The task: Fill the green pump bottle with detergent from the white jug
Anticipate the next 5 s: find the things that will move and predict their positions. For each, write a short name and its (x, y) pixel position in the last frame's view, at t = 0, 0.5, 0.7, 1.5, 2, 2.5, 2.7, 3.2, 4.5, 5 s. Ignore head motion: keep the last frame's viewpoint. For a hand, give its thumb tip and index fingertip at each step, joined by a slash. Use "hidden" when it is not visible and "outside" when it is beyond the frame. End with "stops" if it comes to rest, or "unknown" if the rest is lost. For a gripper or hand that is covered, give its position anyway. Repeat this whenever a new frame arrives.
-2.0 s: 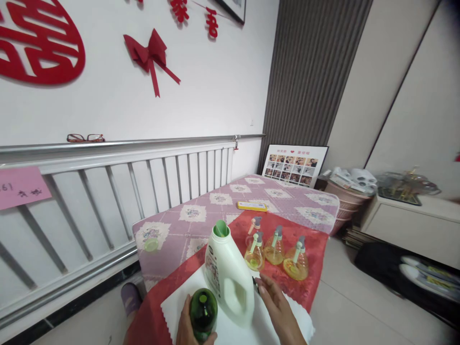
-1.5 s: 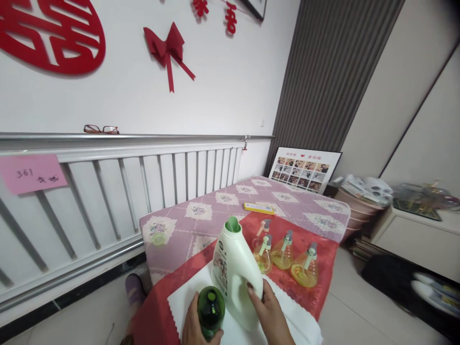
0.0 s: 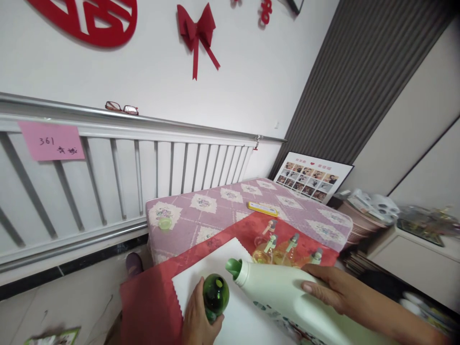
white detergent jug: (295, 301) (291, 303) (290, 304) (288, 303) (286, 302) (285, 301) stops
right hand: (297, 284)/(300, 290) (286, 283)/(300, 292) (283, 280)/(296, 289) (280, 279)/(293, 288) (277, 277)/(293, 287) (276, 276)/(289, 285) (276, 275)/(289, 284) (275, 276)/(287, 284) (273, 275)/(283, 281) (271, 274)/(284, 281)

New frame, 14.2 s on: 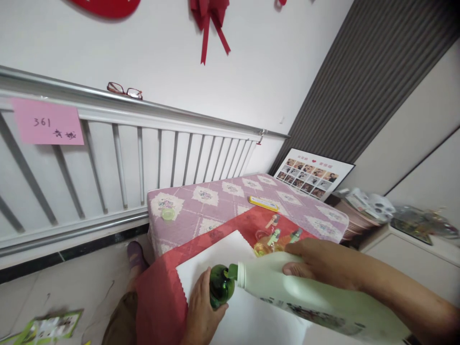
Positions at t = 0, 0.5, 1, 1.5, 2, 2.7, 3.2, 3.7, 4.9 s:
white detergent jug: (296, 289) (296, 289) (297, 289) (296, 290) (296, 290) (296, 290) (300, 301) (294, 277) (239, 248)
right hand: (281, 265)/(289, 270) (282, 266)/(288, 269) (282, 266)/(288, 270) (282, 265)/(288, 270) (282, 264)/(287, 269) (283, 266)/(288, 270) (293, 283)/(294, 280) (299, 255)/(295, 258) (270, 289)/(266, 279)

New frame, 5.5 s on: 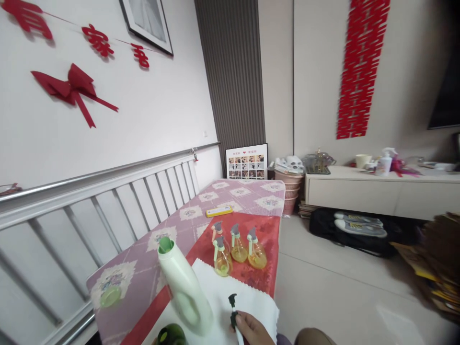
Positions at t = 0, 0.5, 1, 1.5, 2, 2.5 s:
black pump head with tube: (233, 309) (227, 293) (201, 322) outside outside outside

